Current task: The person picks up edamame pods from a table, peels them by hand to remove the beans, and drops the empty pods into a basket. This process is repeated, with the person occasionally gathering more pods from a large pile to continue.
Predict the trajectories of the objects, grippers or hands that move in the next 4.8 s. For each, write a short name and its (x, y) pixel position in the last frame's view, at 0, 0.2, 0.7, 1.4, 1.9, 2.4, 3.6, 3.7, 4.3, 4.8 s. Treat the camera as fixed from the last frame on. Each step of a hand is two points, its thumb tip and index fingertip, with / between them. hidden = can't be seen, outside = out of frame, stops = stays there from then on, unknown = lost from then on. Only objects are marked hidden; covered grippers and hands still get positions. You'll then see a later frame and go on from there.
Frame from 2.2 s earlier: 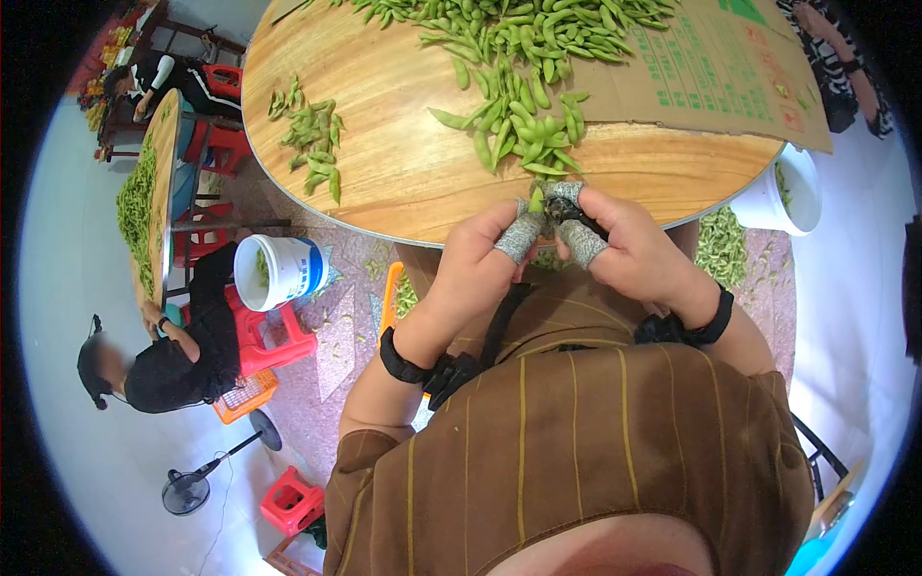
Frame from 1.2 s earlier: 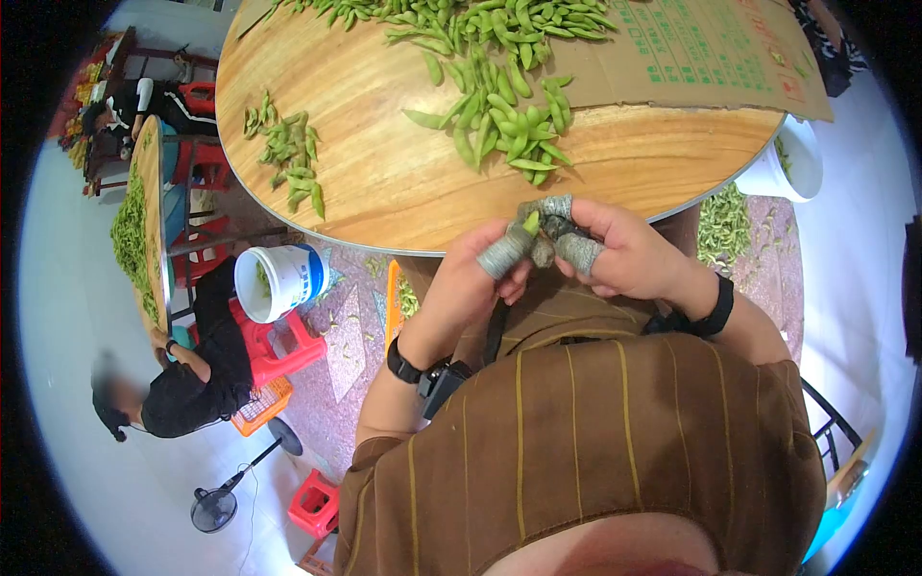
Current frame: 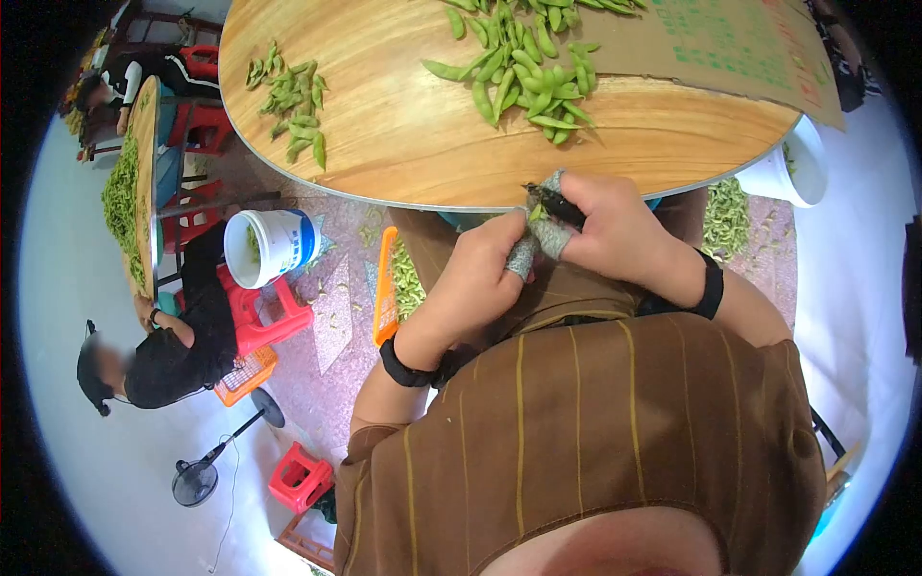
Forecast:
small black-taped knife: (556, 204) (556, 218) (541, 208) (598, 154) (588, 164) (579, 167) (569, 191) (567, 193) (557, 240) (609, 129)
green edamame pod: (553, 122) (553, 122) (553, 122) (543, 141) (538, 148) (554, 164) hidden hidden (449, 259) hidden
left hand: (525, 254)/(539, 244) (496, 254)/(512, 234) (521, 254)/(528, 239) (513, 205)/(527, 187) (534, 178)/(549, 177) (543, 183)/(538, 174) (540, 234)/(557, 215) (537, 242)/(556, 221) (430, 284)/(446, 266) (514, 235)/(520, 220)
right hand: (544, 234)/(555, 207) (558, 235)/(564, 213) (565, 236)/(568, 211) (589, 170)/(600, 146) (597, 192)/(569, 156) (590, 197)/(549, 167) (578, 223)/(585, 191) (579, 228)/(590, 196) (573, 241)/(559, 229) (604, 140)/(610, 117)

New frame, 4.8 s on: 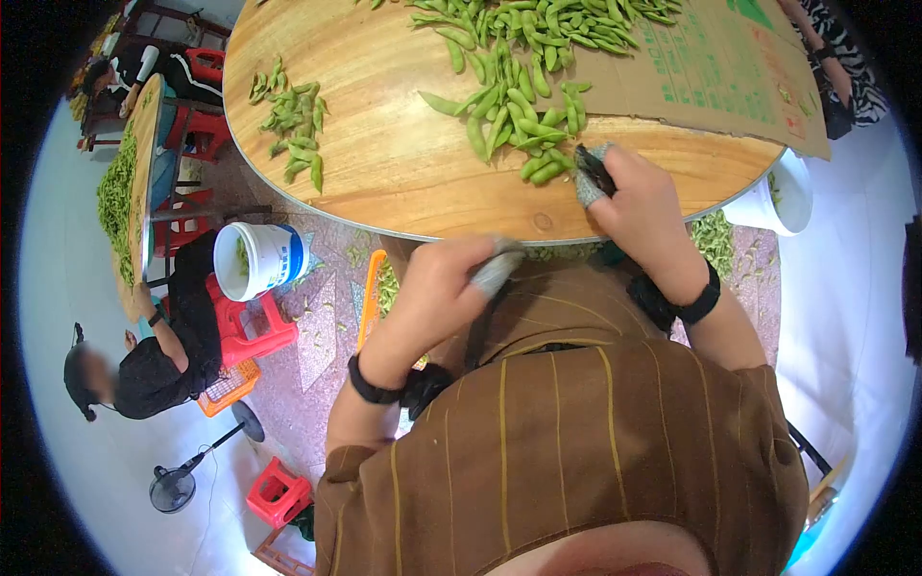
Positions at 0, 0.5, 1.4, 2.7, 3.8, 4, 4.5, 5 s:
small black-taped knife: (595, 170) (616, 199) (587, 205) (619, 204) (592, 209) (576, 239) (529, 253) (555, 121)
green edamame pod: (546, 173) (556, 169) (549, 190) (564, 198) (554, 227) (538, 267) hidden hidden
left hand: (500, 270)/(506, 256) (548, 202)/(559, 195) (542, 214)/(550, 197) (548, 212)/(564, 221) (547, 254)/(554, 263) (507, 273)/(517, 267) (398, 310)/(392, 301) (497, 211)/(504, 200)
right hand: (589, 181)/(597, 158) (589, 206)/(589, 187) (594, 227)/(560, 194) (602, 222)/(586, 192) (566, 236)/(560, 235) (565, 258)/(561, 237) (537, 256)/(528, 236) (551, 140)/(564, 125)

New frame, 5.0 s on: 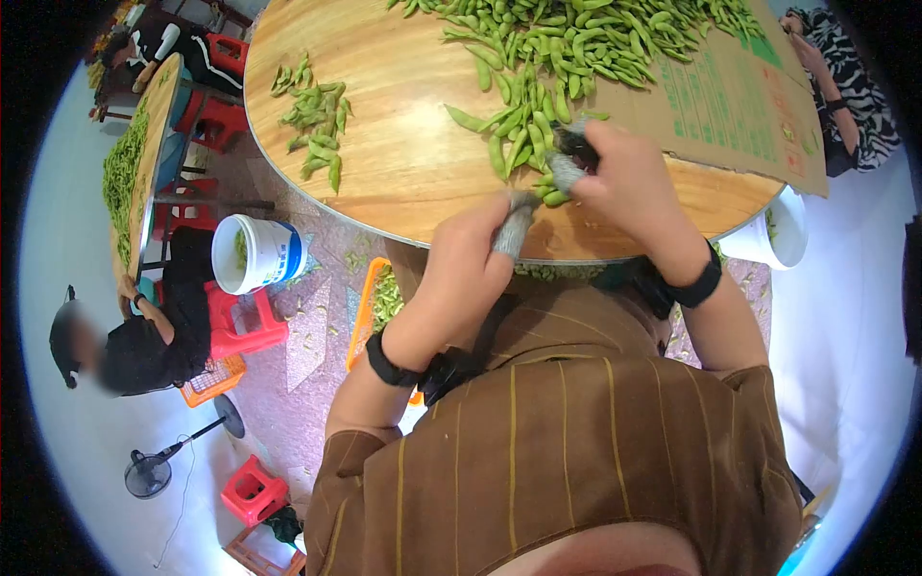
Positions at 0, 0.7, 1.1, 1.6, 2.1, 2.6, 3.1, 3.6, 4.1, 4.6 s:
small black-taped knife: (576, 147) (599, 213) (590, 207) (589, 209) (589, 215) (571, 231) (556, 282) (596, 209) stops
green edamame pod: hidden (564, 183) (562, 186) (565, 192) (561, 202) (560, 245) (426, 283) hidden hidden hidden
left hand: (515, 226)/(522, 217) (551, 213)/(563, 207) (548, 217)/(562, 216) (545, 222)/(563, 218) (535, 215)/(548, 218) (530, 275)/(553, 272) (413, 303)/(419, 285) (510, 213)/(526, 188) (559, 217)/(572, 214) (555, 221)/(555, 220)
right hand: (571, 165)/(583, 151) (600, 229)/(576, 200) (599, 236)/(563, 194) (602, 223)/(562, 193) (589, 235)/(563, 203) (570, 261)/(582, 231) (570, 287)/(566, 270) (588, 213)/(583, 188) (591, 228)/(568, 191) (593, 226)/(562, 191)

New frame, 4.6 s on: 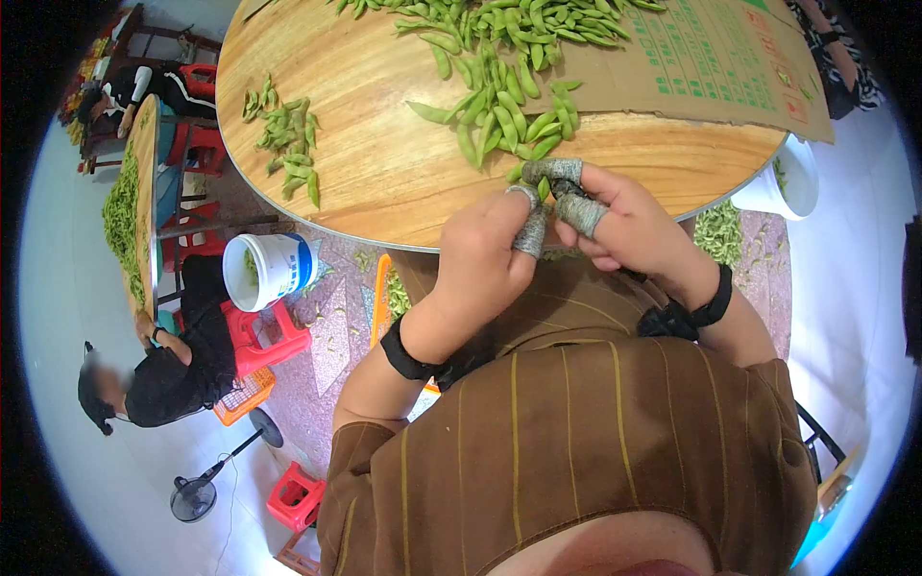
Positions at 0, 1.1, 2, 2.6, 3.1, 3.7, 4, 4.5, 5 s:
small black-taped knife: (568, 190) (608, 200) (587, 186) (599, 190) (588, 217) (567, 242) (538, 181) (594, 175) (585, 197)
green edamame pod: (543, 189) (553, 200) (555, 194) (566, 197) (559, 207) (508, 251) hidden hidden hidden
green edamame pod: hidden (542, 174) (542, 174) (542, 174) (542, 174) (542, 174) (544, 182) (547, 198) (551, 197)
left hand: (531, 209)/(531, 207) (541, 229)/(552, 231) (547, 221)/(555, 173) (540, 225)/(557, 228) (535, 237)/(537, 238) (480, 258)/(485, 257) (411, 319)/(389, 320) (543, 223)/(555, 207) (540, 215)/(545, 203)
right hand: (572, 210)/(534, 175) (590, 207)/(577, 184) (559, 205)/(550, 212) (572, 205)/(560, 202) (562, 229)/(552, 219) (554, 258)/(548, 238) (545, 194)/(549, 179) (568, 197)/(559, 193) (593, 225)/(558, 198)

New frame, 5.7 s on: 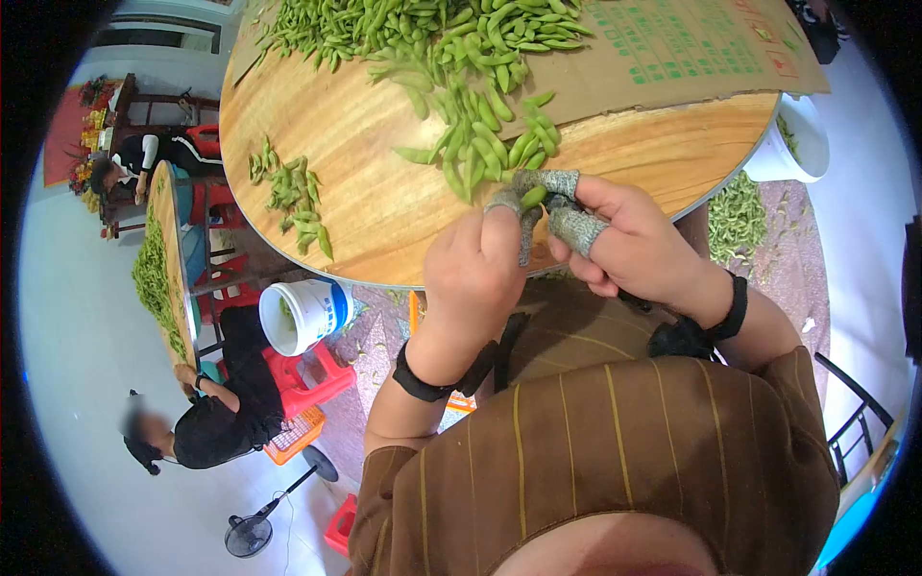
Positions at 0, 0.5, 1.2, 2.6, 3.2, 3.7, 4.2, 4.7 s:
small black-taped knife: (562, 206) (595, 200) (537, 290) (564, 212) (572, 205) (566, 218) (568, 216) (573, 222)
green edamame pod: (533, 197) (537, 208) (494, 271) hidden hidden hidden hidden hidden
green edamame pod: hidden hidden hidden hidden (538, 189) (540, 212) stops
left hand: (517, 226)/(506, 217) (524, 232)/(538, 223) (481, 297)/(484, 292) (516, 209)/(525, 197) (528, 229)/(539, 225) (534, 236)/(546, 225) (532, 240)/(523, 233) (528, 257)/(537, 246)
right hand: (578, 246)/(538, 220) (577, 215)/(558, 193) (567, 302)/(553, 281) (575, 210)/(566, 189) (588, 233)/(542, 209) (583, 236)/(540, 217) (578, 247)/(549, 232) (587, 256)/(552, 231)

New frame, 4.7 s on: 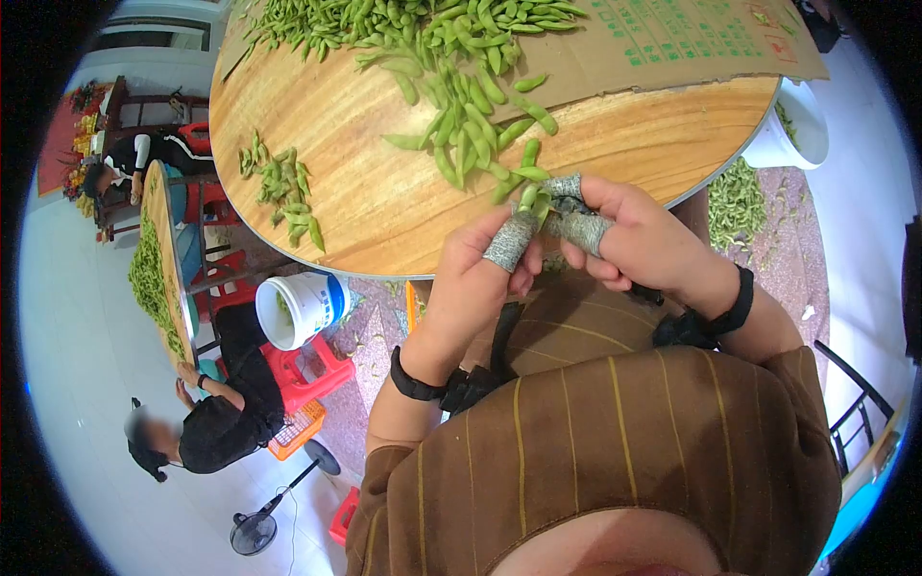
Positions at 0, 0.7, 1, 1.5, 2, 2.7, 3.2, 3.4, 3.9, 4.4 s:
small black-taped knife: (571, 206) (557, 248) (551, 264) (590, 259) (594, 229) (600, 182) (573, 210) (570, 208) (575, 210) (595, 224)
green edamame pod: (534, 200) (552, 286) (554, 277) (558, 293) (443, 321) hidden hidden hidden hidden hidden
green edamame pod: (533, 173) (533, 173) (533, 173) (533, 173) (533, 173) (561, 208) (544, 208) (546, 208) (547, 241) (547, 230)
left hand: (524, 243)/(533, 232) (531, 319)/(545, 317) (534, 312)/(547, 304) (531, 312)/(553, 304) (437, 349)/(442, 332) (529, 248)/(537, 222) (526, 234)/(533, 218) (527, 228)/(537, 222) (525, 248)/(549, 262) (532, 254)/(542, 254)
right hand: (586, 241)/(548, 216) (566, 298)/(572, 270) (564, 301)/(564, 267) (576, 287)/(575, 259) (572, 297)/(559, 283) (576, 208)/(569, 201) (593, 244)/(548, 223) (585, 237)/(537, 205) (561, 241)/(556, 240) (569, 239)/(568, 216)

